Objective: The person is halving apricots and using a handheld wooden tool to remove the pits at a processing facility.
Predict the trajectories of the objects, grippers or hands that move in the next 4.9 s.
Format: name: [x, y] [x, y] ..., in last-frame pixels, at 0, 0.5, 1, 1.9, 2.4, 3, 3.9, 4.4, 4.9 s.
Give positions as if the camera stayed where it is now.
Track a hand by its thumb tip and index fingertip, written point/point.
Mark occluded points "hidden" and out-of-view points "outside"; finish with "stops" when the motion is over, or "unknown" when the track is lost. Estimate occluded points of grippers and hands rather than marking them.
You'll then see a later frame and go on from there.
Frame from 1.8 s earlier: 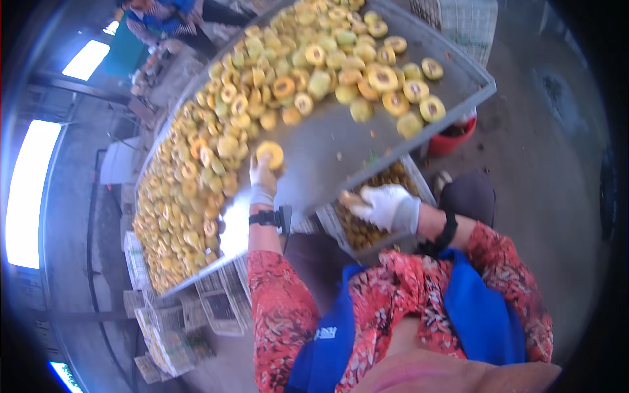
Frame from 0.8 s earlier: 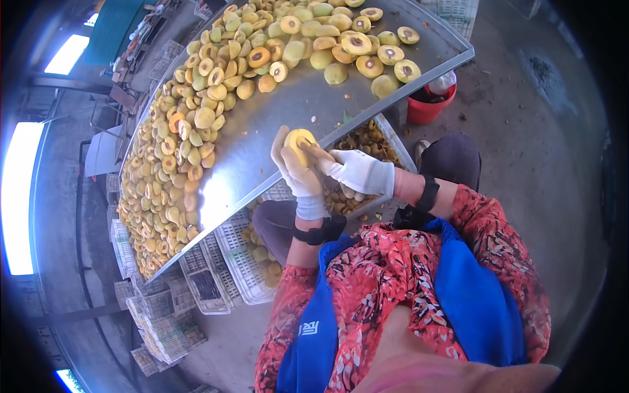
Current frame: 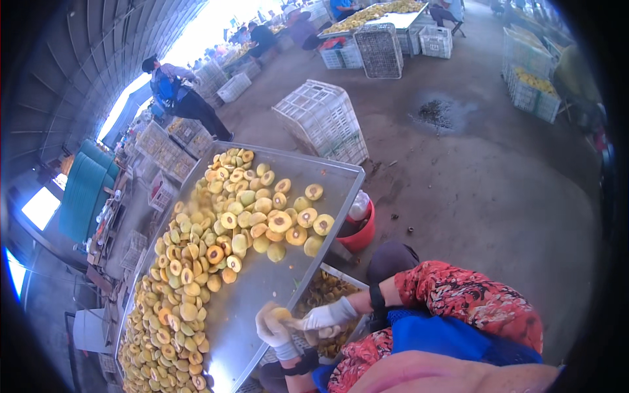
wooden-handled pitting tool: [295, 323] [294, 325] [293, 331] [311, 309] [307, 327] [318, 330] [287, 246] [300, 312] [287, 312]
small apricot pit scrap: hidden hidden hidden [299, 308] [295, 322] [307, 318] hidden hidden hidden
orange-yellow apricot half: [229, 275] [229, 275] [229, 275] [229, 275] [229, 275] [229, 275] [229, 275] [223, 280] [238, 297]
left hand: [269, 312]/[275, 306] [263, 316]/[277, 306] [252, 324]/[269, 308] [220, 383]/[218, 381] [293, 331]/[287, 320] [306, 327]/[301, 314] [254, 322]/[250, 314] [237, 282]/[219, 278] [245, 289]/[234, 289]
right hand: [290, 323]/[318, 337] [290, 324]/[318, 343] [290, 332]/[312, 348] [310, 315]/[327, 313] [311, 323]/[318, 343] [317, 327]/[330, 342] [296, 242]/[308, 253] [309, 321]/[309, 314] [299, 319]/[294, 311]

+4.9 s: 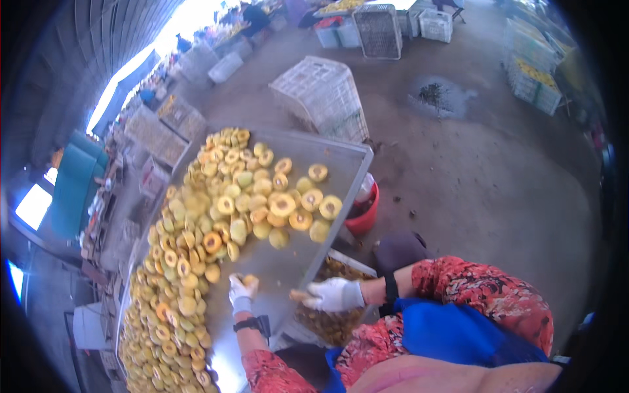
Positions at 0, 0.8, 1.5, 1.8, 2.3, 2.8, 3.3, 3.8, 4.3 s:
wooden-handled pitting tool: [300, 296] [296, 304] [296, 308] [296, 287] [291, 291] [308, 300] [318, 298] [318, 312] [307, 307]
orange-yellow apricot half: [250, 283] [277, 305] [279, 308] [281, 307] [291, 312] [288, 312] [301, 314] [302, 317] [292, 305]
left hand: [252, 273]/[241, 273] [255, 307]/[267, 289] [256, 312]/[268, 295] [260, 310]/[268, 289] [275, 306]/[294, 291] [262, 313]/[282, 293] [277, 303]/[300, 297] [278, 312]/[300, 306] [280, 306]/[281, 298]
right hand: [312, 303]/[306, 295] [300, 310]/[313, 311] [302, 316]/[314, 315] [300, 300]/[310, 303] [296, 304]/[302, 302] [314, 307]/[320, 298] [330, 301]/[326, 290] [329, 320]/[336, 320] [314, 318]/[323, 323]

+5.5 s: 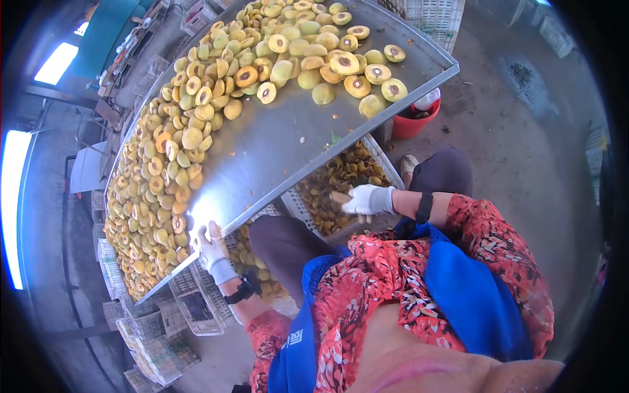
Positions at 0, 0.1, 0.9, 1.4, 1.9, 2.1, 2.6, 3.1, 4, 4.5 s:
wooden-handled pitting tool: [340, 197] [344, 188] [402, 77] hidden [358, 181] [357, 187] [356, 201] [351, 189] [354, 212] [352, 195]
pale yellow apricot half: [266, 92] [266, 92] [269, 119] [275, 168] [313, 179] [323, 198] [335, 197] [347, 196] [352, 201] hidden
left hand: [211, 221]/[204, 225] [225, 200]/[210, 201] [275, 120]/[259, 104] [280, 156]/[264, 149] [285, 159]/[307, 146] [297, 176]/[312, 155] [312, 176]/[318, 167] [315, 173]/[321, 161] [307, 176]/[342, 158] [240, 225]/[221, 225]
right hand: [341, 208]/[350, 210] [345, 202]/[355, 204] [399, 78]/[389, 90] unknown

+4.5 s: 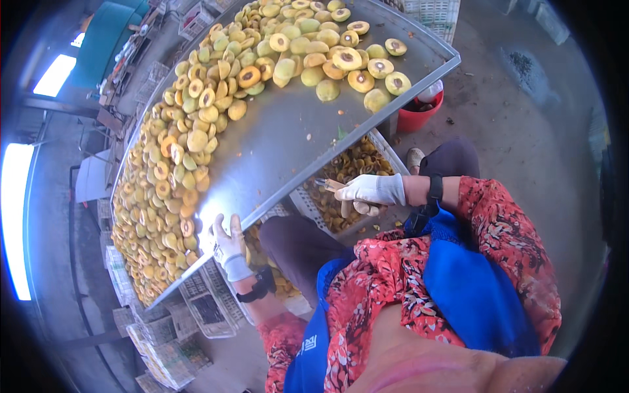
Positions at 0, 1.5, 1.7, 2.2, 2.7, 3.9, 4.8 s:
wooden-handled pitting tool: [334, 186] [308, 167] [308, 171] [312, 187] [349, 190] [319, 165] [322, 190]
large yellow apricot half: hidden [287, 162] [290, 165] [298, 169] hidden hidden hidden
golden apricot half: hidden [289, 126] [289, 126] [289, 126] [289, 126] [299, 160] [301, 173]
left hand: [235, 217]/[218, 218] [257, 155]/[280, 139] [263, 156]/[281, 148] [268, 157]/[295, 153] [232, 201]/[214, 193] [278, 156]/[295, 141] [277, 160]/[300, 157]
right hand: [338, 195]/[347, 215] [310, 178]/[319, 185] [311, 183]/[318, 188] [318, 196]/[323, 218] [346, 202]/[353, 204] [325, 177]/[332, 178] [324, 185]/[331, 216]

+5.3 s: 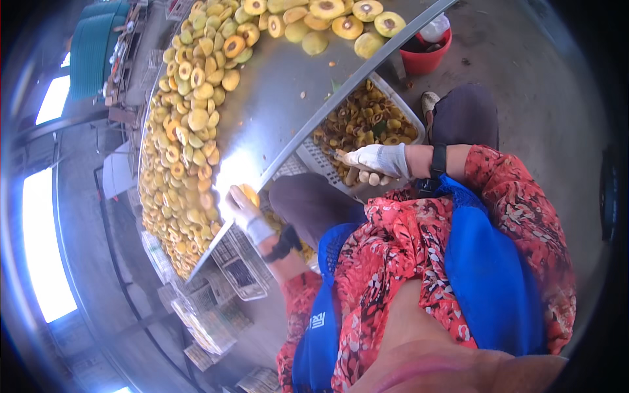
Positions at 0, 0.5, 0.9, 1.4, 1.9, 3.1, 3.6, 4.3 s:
wooden-handled pitting tool: [343, 157] [339, 104] [329, 98] [307, 125] [305, 151] [367, 123] [351, 140] [320, 134]
greenish-yellow apricot half: [314, 42] [313, 41] [290, 70] [290, 113] [284, 137] hidden hidden hidden
yellow apricot half: hidden hidden hidden hidden hidden hidden [220, 163] [296, 129]
left hand: [235, 182]/[230, 185] [323, 58]/[303, 39] [266, 73]/[287, 64] [263, 108]/[279, 98] [255, 126]/[286, 111] [211, 146]/[198, 162] [215, 157]/[212, 160] [266, 141]/[284, 119]
right hand: [342, 154]/[351, 180] [341, 114]/[340, 139] [330, 108]/[334, 123] [307, 132]/[315, 153] [310, 153]/[320, 173] [369, 130]/[383, 138] [342, 144]/[366, 162] [327, 142]/[335, 151]

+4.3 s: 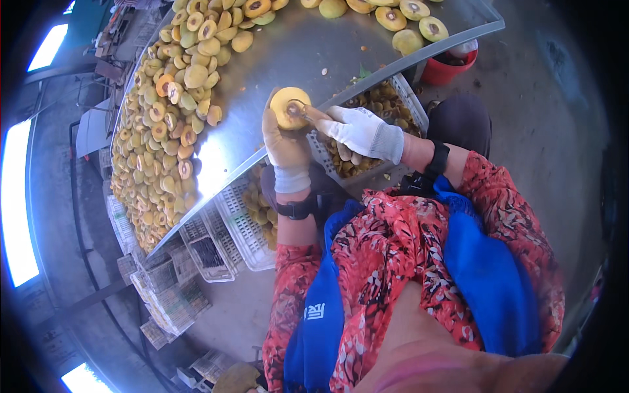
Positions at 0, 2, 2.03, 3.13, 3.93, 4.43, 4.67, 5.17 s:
wooden-handled pitting tool: [316, 116] [328, 128] [325, 131] [339, 143] [353, 138] [338, 148] [327, 153] [310, 119]
yellow apricot half: [291, 107] [308, 109] [307, 110] [309, 128] hidden hidden hidden hidden
orange apricot half: hidden hidden hidden hidden hidden [173, 122] [172, 141] [239, 182]
left hand: [259, 113]/[281, 95] [280, 106]/[297, 92] [283, 106]/[298, 93] [292, 127]/[294, 115] [195, 165]/[191, 166] [184, 118]/[175, 136] [178, 132]/[168, 143] [236, 190]/[239, 168]
right hand: [321, 124]/[327, 136] [328, 131]/[333, 157] [333, 130]/[335, 157] [340, 142]/[346, 159] [355, 143]/[363, 154] [339, 157]/[348, 156] [334, 166]/[333, 164] [321, 129]/[312, 120]

